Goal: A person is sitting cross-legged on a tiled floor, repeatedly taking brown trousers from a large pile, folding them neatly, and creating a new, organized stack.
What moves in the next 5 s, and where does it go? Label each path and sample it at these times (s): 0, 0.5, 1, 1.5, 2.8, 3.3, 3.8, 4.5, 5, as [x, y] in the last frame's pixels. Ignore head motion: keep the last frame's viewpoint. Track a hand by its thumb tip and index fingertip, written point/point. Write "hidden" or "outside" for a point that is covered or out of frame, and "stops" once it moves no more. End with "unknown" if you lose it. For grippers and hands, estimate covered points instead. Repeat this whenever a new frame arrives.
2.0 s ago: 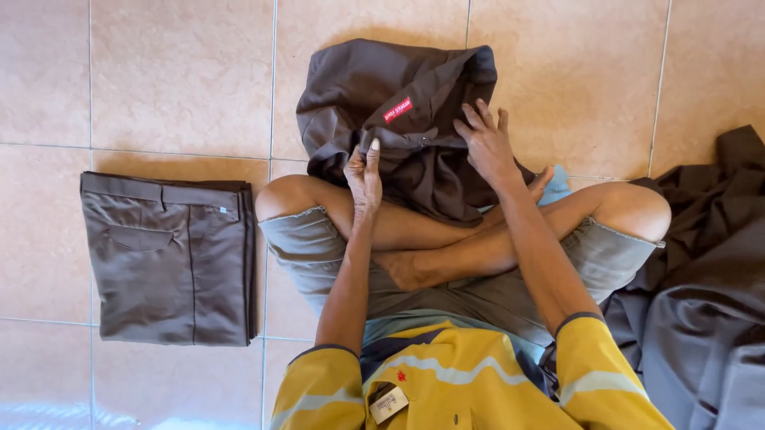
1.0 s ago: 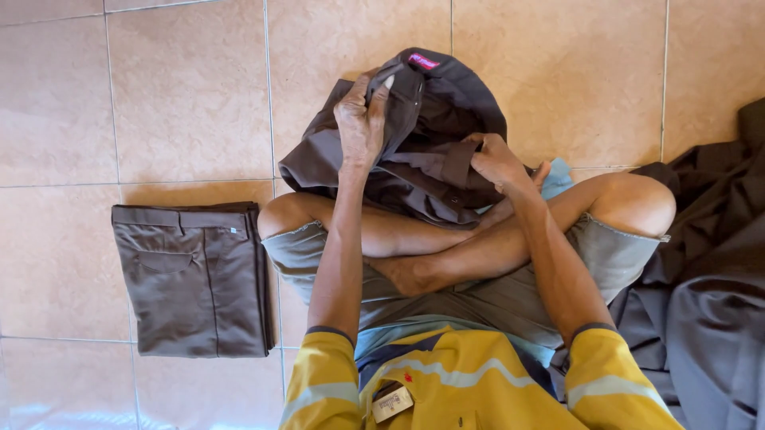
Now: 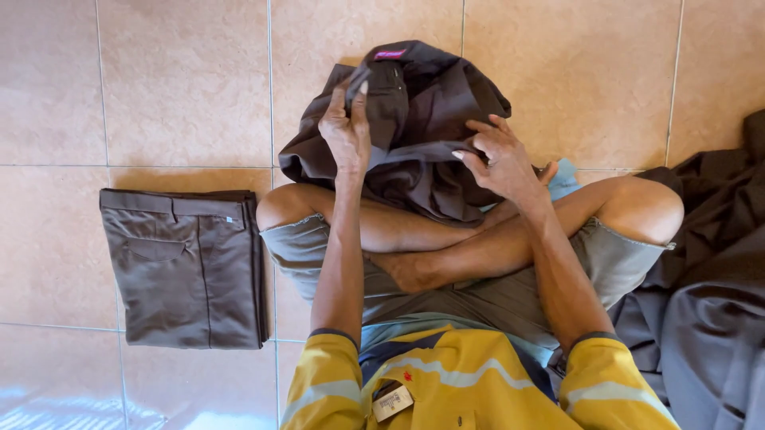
brown trousers: [404, 131] [416, 131] [417, 130] [421, 133] [468, 106] [470, 102] [471, 94] [477, 105] [479, 101]
left hand: [362, 86]/[361, 79] [430, 137]/[438, 119] [447, 131]/[450, 109] [466, 162]/[463, 126] [250, 132]/[249, 136] [246, 133]/[242, 137] [246, 135]/[241, 141] [246, 133]/[248, 139] [252, 135]/[249, 138]
right hand: [462, 151]/[477, 154] [462, 186]/[465, 114] [465, 152]/[475, 141] [469, 147]/[476, 141] [525, 101]/[553, 98] [458, 157]/[467, 128] [522, 145]/[527, 158] [497, 152]/[501, 159] [525, 139]/[524, 139]

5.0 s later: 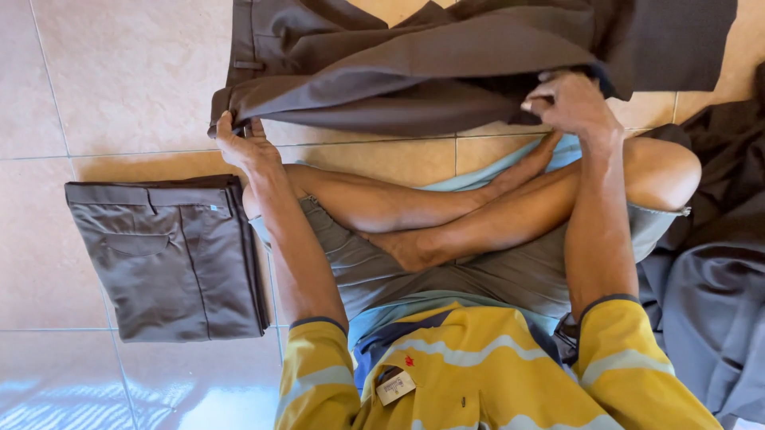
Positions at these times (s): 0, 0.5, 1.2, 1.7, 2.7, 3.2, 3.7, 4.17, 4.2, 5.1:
brown trousers: [478, 62] [479, 64] [463, 60] [457, 63] [481, 56] [476, 69] [466, 94] [467, 94] [465, 95] [460, 93]
left hand: [227, 115]/[225, 118] [225, 114]/[222, 115] [226, 102]/[225, 101] [220, 98]/[223, 95] [216, 100]/[222, 101] [211, 110]/[221, 111] [210, 102]/[216, 110] [212, 109]/[218, 113] [213, 110]/[218, 113] [200, 112]/[209, 116]
right hand: [527, 103]/[526, 102] [515, 73]/[535, 53] [504, 54]/[511, 71] [492, 68]/[506, 70] [454, 121]/[465, 107] [484, 160]/[488, 161] [500, 103]/[503, 100] [506, 161]/[506, 141] [490, 163]/[490, 141] [462, 149]/[472, 141]

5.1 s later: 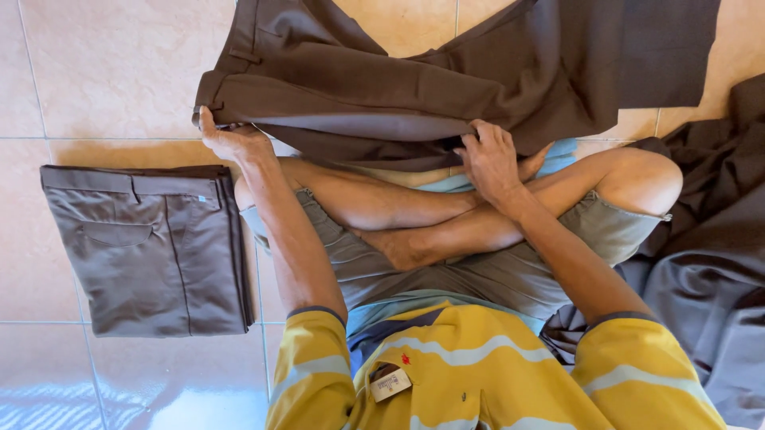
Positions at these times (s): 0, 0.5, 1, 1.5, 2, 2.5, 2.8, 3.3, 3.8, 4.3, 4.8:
brown trousers: [460, 93] [459, 93] [472, 81] [502, 74] [404, 68] [408, 1] [369, 43] [371, 48] [373, 60] [371, 70] [371, 68]
left hand: [198, 94]/[205, 100] [197, 94]/[206, 101] [238, 99]/[189, 107] [425, 109]/[446, 91] [239, 85]/[239, 67] [166, 52]/[157, 45] [223, 141]/[221, 118] [348, 128]/[338, 94] [310, 73]/[295, 56] [333, 75]/[307, 70] [291, 79]/[291, 84]
right hand: [458, 149]/[469, 141] [469, 161]/[472, 161] [512, 121]/[512, 124] [525, 115]/[527, 106] [529, 103]/[527, 91] [642, 47]/[624, 25] [478, 131]/[472, 122] [509, 82]/[539, 72] [525, 86]/[525, 87] [524, 95]/[531, 107] [512, 91]/[523, 107]

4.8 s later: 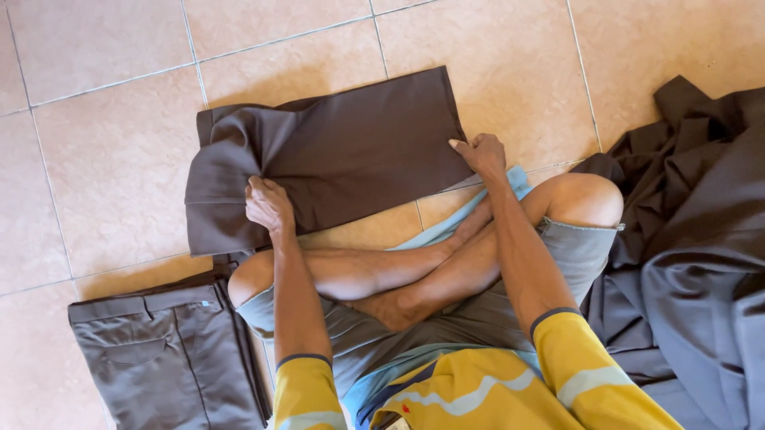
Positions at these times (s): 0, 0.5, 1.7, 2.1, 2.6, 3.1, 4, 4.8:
brown trousers: [329, 158] [332, 155] [317, 159] [341, 151] [333, 155] [335, 157] [326, 160] [355, 155]
left hand: [263, 183]/[264, 187] [336, 181]/[319, 162] [351, 192]/[311, 161] [358, 194]/[328, 158] [356, 194]/[328, 159] [356, 195]/[330, 157] [363, 199]/[344, 161] [386, 216]/[381, 175]
right hand: [456, 145]/[471, 155] [470, 133]/[482, 138] [433, 138]/[455, 130] [463, 125]/[490, 108] [425, 136]/[430, 130] [457, 131]/[474, 127] [386, 134]/[385, 129] [514, 106]/[525, 98]

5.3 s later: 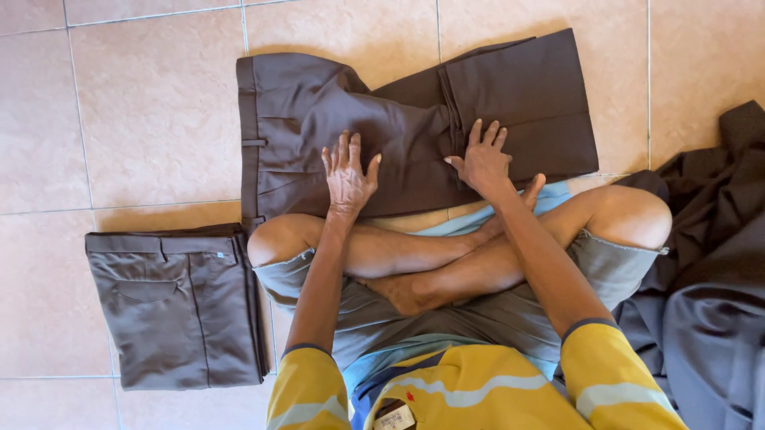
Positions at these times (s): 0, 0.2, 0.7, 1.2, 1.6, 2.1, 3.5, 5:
brown trousers: [412, 134] [411, 136] [407, 121] [403, 127] [403, 128] [400, 119] [393, 124] [370, 128]
left hand: [379, 157]/[357, 134] [387, 171]/[356, 138] [393, 164]/[344, 135] [336, 85]/[337, 79] [346, 74]/[351, 69] [347, 50]/[328, 27] [406, 140]/[395, 143] [389, 165]/[374, 132]
right hand: [450, 159]/[479, 125] [450, 156]/[481, 121] [445, 138]/[484, 106] [450, 150]/[487, 116] [445, 148]/[484, 114] [445, 147]/[487, 114] [516, 118]/[526, 112] [539, 110]/[546, 110]

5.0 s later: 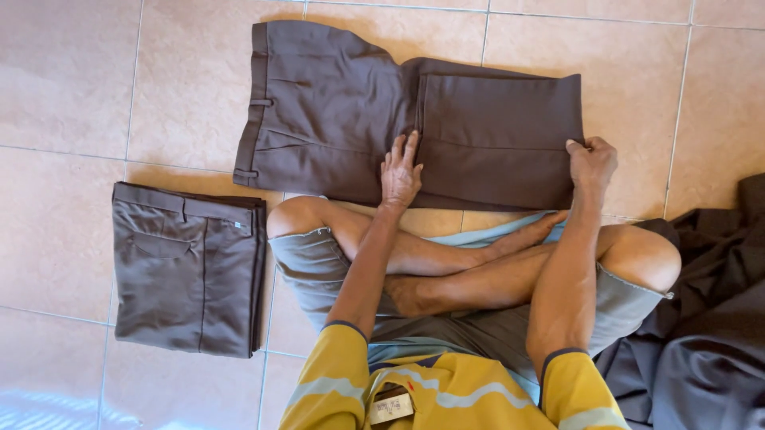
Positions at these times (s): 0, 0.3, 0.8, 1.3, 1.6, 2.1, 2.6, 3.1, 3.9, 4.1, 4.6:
brown trousers: [409, 129] [446, 131] [399, 118] [409, 106] [456, 113] [445, 113] [443, 119] [403, 62] [433, 109] [436, 107] [465, 92]
left hand: [420, 167]/[414, 132] [455, 174]/[447, 155] [472, 141]/[478, 142] [474, 169]/[486, 177] [408, 152]/[402, 156] [368, 150]/[360, 152] [377, 140]/[356, 138] [383, 14]/outside [433, 190]/[426, 172] [427, 188]/[425, 179] [386, 163]/[381, 158]
right hand: [573, 140]/[579, 142] [622, 131]/[631, 148] [382, 82]/[369, 83] [488, 141]/[494, 143] [542, 146]/[550, 154] [507, 153]/[528, 158] [499, 155]/[523, 159] [498, 153]/[514, 161] [460, 163]/[464, 189] [479, 163]/[484, 167] [529, 149]/[561, 142]

